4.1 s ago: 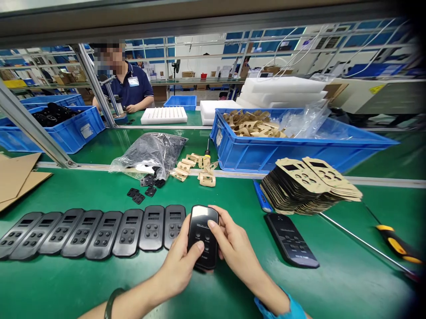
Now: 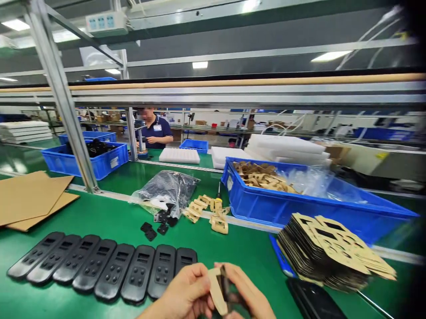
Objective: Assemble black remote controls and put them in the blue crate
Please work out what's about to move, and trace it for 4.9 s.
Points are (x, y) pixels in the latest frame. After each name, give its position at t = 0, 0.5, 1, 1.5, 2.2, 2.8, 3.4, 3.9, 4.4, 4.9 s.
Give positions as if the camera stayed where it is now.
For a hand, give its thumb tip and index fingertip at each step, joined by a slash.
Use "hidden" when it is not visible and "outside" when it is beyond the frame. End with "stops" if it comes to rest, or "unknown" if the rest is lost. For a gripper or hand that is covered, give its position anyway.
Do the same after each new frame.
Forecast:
black remote housing: (185, 266) (186, 276) (205, 278) (215, 292) (216, 293) stops
black adhesive faceplate: (224, 285) (266, 257) (251, 274) (246, 286) (218, 290) stops
tan backing paper: (216, 291) (200, 229) stops
left hand: (210, 275)/(206, 284) (199, 271)/(190, 248) (209, 305)/(202, 249) (218, 281)/(216, 267) (211, 271)/(216, 264) (217, 279)/(220, 267) (211, 270)/(221, 267) (209, 270)/(219, 265) (211, 271)/(220, 264) (215, 275)/(221, 266)
right hand: (235, 297)/(227, 262) (276, 258)/(261, 243) (266, 263)/(245, 245) (243, 264)/(235, 247) (224, 276)/(221, 259) (225, 276)/(221, 257) (230, 271)/(223, 257) (226, 275)/(221, 257) (229, 273)/(223, 255) (225, 277)/(222, 256)

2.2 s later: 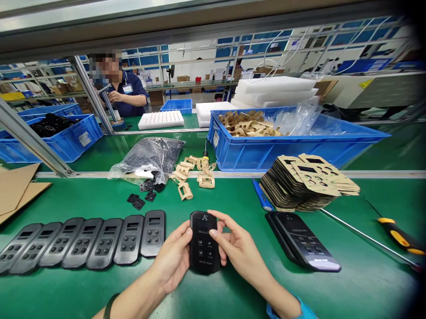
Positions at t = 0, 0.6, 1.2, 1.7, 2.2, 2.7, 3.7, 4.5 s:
left hand: (197, 227)/(203, 218) (203, 233)/(206, 220) (197, 226)/(207, 220) (195, 226)/(205, 219) (197, 226)/(206, 218) (200, 230)/(207, 220) (211, 243)/(206, 217) (211, 242)/(206, 223)

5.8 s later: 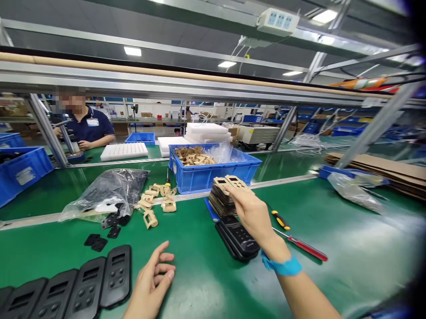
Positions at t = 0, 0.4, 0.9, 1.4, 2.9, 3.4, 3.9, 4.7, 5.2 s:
black remote housing: (116, 276) (116, 276) (116, 276) (116, 276) (168, 266) (170, 261) stops
black adhesive faceplate: (226, 187) (177, 245) (169, 262) (210, 214) (189, 245) (169, 256) stops
tan backing paper: hidden hidden hidden (171, 249) (156, 222) stops
left hand: (173, 268)/(169, 246) (164, 251)/(163, 257) (167, 259)/(160, 269) (162, 247)/(155, 258) (169, 260)/(167, 244) (162, 251)/(167, 243) (162, 251)/(166, 243) (163, 252)/(166, 243) (172, 261)/(169, 241)
right hand: (231, 196)/(221, 190) (186, 227)/(180, 220) (173, 291)/(164, 248) (220, 214)/(207, 203) (189, 231)/(182, 221) (177, 246)/(175, 232) (177, 247)/(174, 233) (176, 250)/(174, 233) (175, 251)/(174, 237)

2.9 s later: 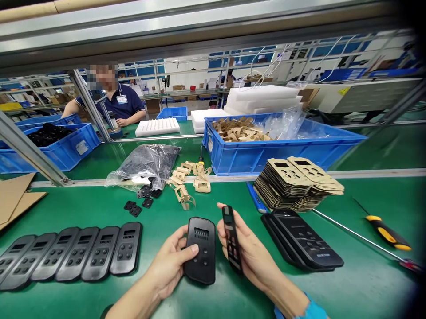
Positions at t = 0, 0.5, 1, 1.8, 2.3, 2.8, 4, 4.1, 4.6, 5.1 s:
black remote housing: (200, 251) (203, 246) (203, 247) (203, 247) (204, 249) (203, 246) (317, 241) stops
black adhesive faceplate: (231, 239) (204, 246) (203, 247) (203, 247) (204, 248) (203, 246) (318, 239) stops
black adhesive faceplate: hidden hidden hidden hidden hidden hidden (291, 169) (289, 169) (222, 222) (198, 249)
left hand: (202, 245)/(199, 226) (194, 232)/(199, 225) (193, 232)/(197, 224) (195, 235)/(198, 224) (205, 246)/(201, 223) (223, 273)/(205, 221) (207, 257)/(202, 230) (205, 255)/(201, 229) (194, 234)/(195, 224) (193, 235)/(189, 245)
right hand: (229, 220)/(218, 206) (212, 233)/(209, 215) (211, 233)/(208, 216) (209, 236)/(208, 217) (209, 236)/(207, 219) (209, 236)/(209, 223) (295, 187)/(290, 175) (295, 184)/(288, 177) (241, 204)/(228, 192) (195, 275)/(186, 231)

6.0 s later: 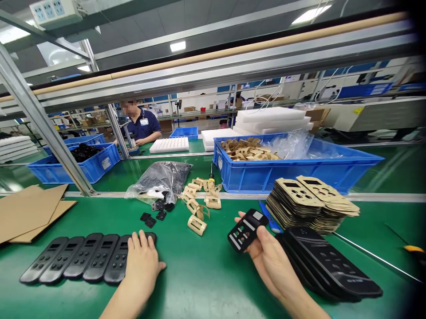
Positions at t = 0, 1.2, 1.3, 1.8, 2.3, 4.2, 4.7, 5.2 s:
black remote housing: (145, 251) (211, 252) (210, 253) (213, 255) (212, 256) (327, 255) stops
black adhesive faceplate: (248, 230) (239, 247) (223, 250) (214, 257) (212, 257) (327, 253) stops
black adhesive faceplate: hidden hidden hidden hidden hidden (302, 189) (266, 205) (217, 256)
left hand: (160, 257)/(157, 239) (203, 243)/(207, 237) (204, 245)/(208, 237) (205, 248)/(209, 239) (207, 251)/(209, 238) (212, 272)/(211, 241) (212, 263)/(213, 243) (203, 242)/(199, 255)
right hand: (256, 223)/(242, 214) (237, 231)/(228, 221) (228, 235)/(224, 225) (219, 244)/(216, 234) (216, 250)/(215, 234) (313, 205)/(308, 188) (281, 198)/(269, 187) (214, 277)/(206, 234)

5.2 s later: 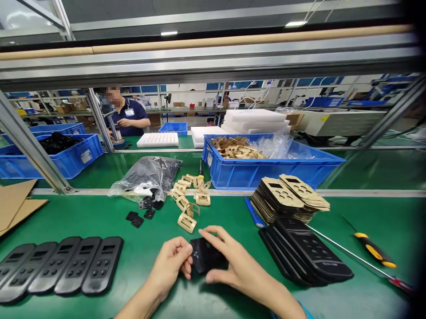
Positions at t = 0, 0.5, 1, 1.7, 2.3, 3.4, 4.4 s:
black remote housing: (102, 265) (102, 265) (100, 268) (185, 258) (210, 260) (209, 261) (239, 252)
black adhesive faceplate: (208, 255) (265, 216) (240, 231) (242, 252) (216, 257) (208, 262) (236, 250)
tan backing paper: hidden (200, 247) (194, 237) stops
left hand: (196, 243)/(190, 256) (193, 240)/(189, 251) (146, 253)/(141, 226) (186, 257)/(177, 225) (198, 249)/(203, 240) (200, 251)/(202, 237) (218, 306)/(203, 237)
right hand: (205, 277)/(197, 233) (283, 214)/(259, 199) (248, 224)/(232, 213) (260, 236)/(231, 214) (218, 237)/(213, 223) (208, 247)/(205, 229) (233, 229)/(229, 218)

